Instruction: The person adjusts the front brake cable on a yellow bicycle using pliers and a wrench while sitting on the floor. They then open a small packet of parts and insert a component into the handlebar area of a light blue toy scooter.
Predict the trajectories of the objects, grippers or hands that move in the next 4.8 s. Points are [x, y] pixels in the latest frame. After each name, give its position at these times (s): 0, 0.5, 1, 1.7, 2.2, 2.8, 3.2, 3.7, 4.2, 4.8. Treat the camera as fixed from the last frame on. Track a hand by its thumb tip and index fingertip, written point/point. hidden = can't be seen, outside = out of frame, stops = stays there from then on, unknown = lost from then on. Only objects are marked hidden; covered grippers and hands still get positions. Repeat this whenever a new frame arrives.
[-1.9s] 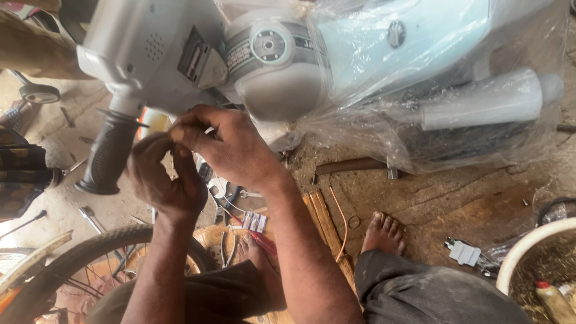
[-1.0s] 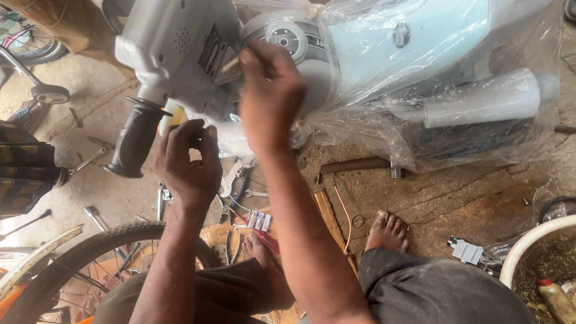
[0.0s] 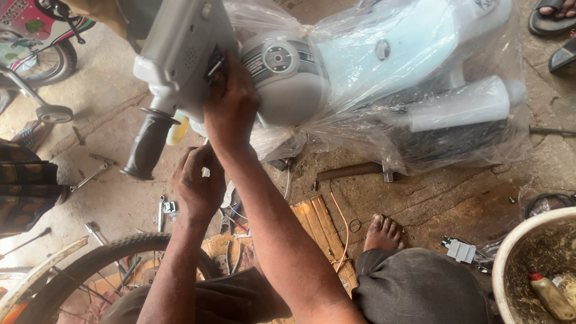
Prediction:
small white battery: [216, 68] [215, 69] hidden hidden hidden hidden [280, 85] hidden hidden hidden
left hand: [213, 153]/[214, 147] [216, 154]/[216, 148] [204, 147]/[199, 146] [206, 144]/[199, 141] [196, 137]/[180, 132] [203, 137]/[186, 124] [229, 137]/[216, 127] [208, 165]/[205, 164] [155, 127]/[141, 107] [154, 126]/[146, 100]
right hand: [221, 64]/[229, 38] [220, 69]/[225, 40] [216, 66]/[217, 49] [211, 75]/[223, 52] [217, 82]/[214, 56] [300, 60]/[290, 63] [296, 68]/[290, 51] [239, 79]/[243, 85] [219, 93]/[213, 81] [223, 79]/[215, 69]

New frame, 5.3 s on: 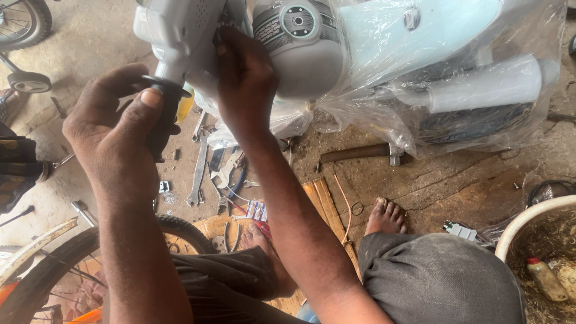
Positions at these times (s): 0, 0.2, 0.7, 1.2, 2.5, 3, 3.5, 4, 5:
light blue toy scooter: [347, 51] [347, 50] [349, 50] [348, 50] [352, 47] [348, 49] [350, 47] [357, 41] [333, 44]
left hand: [154, 92]/[145, 63] [156, 99]/[146, 72] [168, 100]/[152, 72] [168, 104]/[154, 79] [182, 113]/[147, 72] [201, 126]/[181, 67] [212, 116]/[188, 66] [308, 109]/[248, 62] [222, 98]/[221, 60]
right hand: [223, 45]/[222, 25] [227, 52]/[223, 24] [229, 47]/[224, 28] [228, 42]/[221, 30] [258, 14]/outside [259, 16]/outside [256, 12]/outside outside outside

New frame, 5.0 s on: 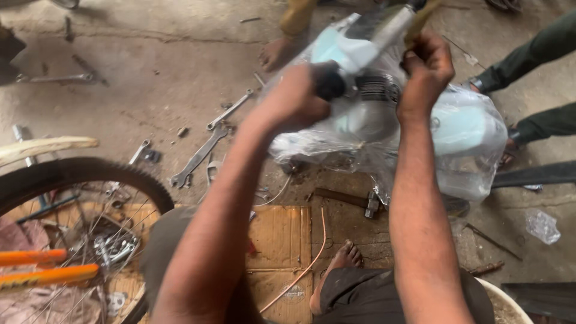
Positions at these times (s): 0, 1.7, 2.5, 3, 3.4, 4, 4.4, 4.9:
light blue toy scooter: [389, 112] [386, 127] [389, 123] [387, 122] [389, 119] [391, 118] [392, 119] [398, 121]
left hand: [330, 107]/[343, 84] [259, 93]/[260, 82] [286, 98]/[302, 64] [287, 98]/[303, 61] [287, 97]/[304, 54] stops

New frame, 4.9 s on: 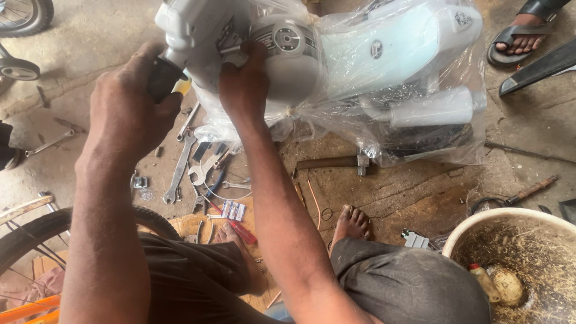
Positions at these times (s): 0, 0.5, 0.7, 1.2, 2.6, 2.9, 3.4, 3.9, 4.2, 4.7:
small white battery: [230, 50] [229, 48] [233, 56] [239, 100] [266, 41] hidden hidden hidden hidden hidden
left hand: [174, 96]/[159, 42] [177, 95]/[162, 41] [177, 96]/[161, 45] [206, 102]/[213, 91] [207, 100]/[204, 90] [206, 95]/[182, 76] [220, 91]/[195, 62] [221, 85]/[195, 61] [222, 87]/[200, 65] [218, 83]/[198, 65]
right hand: [230, 62]/[243, 33] [234, 52]/[241, 20] [233, 49]/[237, 40] [238, 114]/[243, 101] [267, 52]/[270, 43] [245, 46]/[243, 39] [243, 48]/[241, 51] [233, 53]/[236, 53] [240, 56]/[240, 55] [234, 57]/[235, 64]

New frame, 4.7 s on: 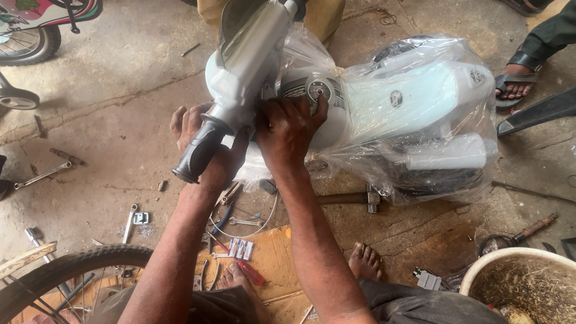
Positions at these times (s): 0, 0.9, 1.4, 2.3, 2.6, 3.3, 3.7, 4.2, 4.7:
left hand: [243, 129]/[226, 112] [241, 127]/[227, 113] [240, 123]/[226, 113] [241, 128]/[223, 112] [243, 128]/[222, 112] [234, 133]/[213, 112] [235, 135]/[206, 112] [232, 135]/[205, 112] [234, 131]/[212, 109]
right hand: [259, 104]/[260, 110] [260, 104]/[262, 108] [251, 102]/[257, 105] [274, 116]/[275, 109] [253, 131]/[247, 128] [252, 126]/[249, 128] [248, 124]/[245, 126] [245, 120]/[239, 125] [246, 123]/[240, 126]

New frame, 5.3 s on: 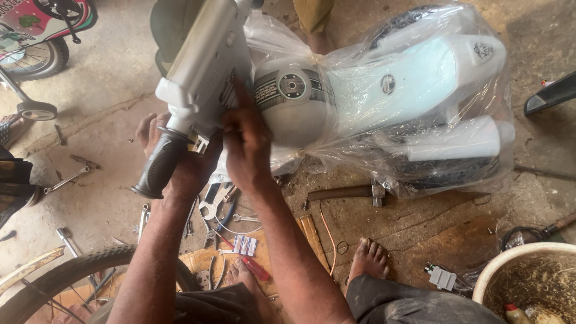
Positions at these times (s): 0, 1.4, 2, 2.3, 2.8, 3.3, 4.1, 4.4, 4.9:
light blue toy scooter: [335, 103] [328, 109] [317, 117] [299, 131] [286, 136] [301, 120] [313, 122] [312, 115] [319, 105]
left hand: [215, 127]/[192, 113] [197, 144]/[201, 132] [275, 146]/[244, 121] [312, 155]/[256, 113] [327, 164]/[268, 114] [315, 161]/[259, 114] [213, 179]/[209, 134] [206, 181]/[193, 115] [207, 187]/[186, 119]
right hand: [231, 117]/[223, 116] [254, 88]/[251, 91] [283, 47]/[271, 49] [270, 38]/[254, 43] [268, 42]/[252, 32] [273, 43]/[258, 35] [255, 16]/[267, 20] [251, 61]/outside [251, 60]/outside

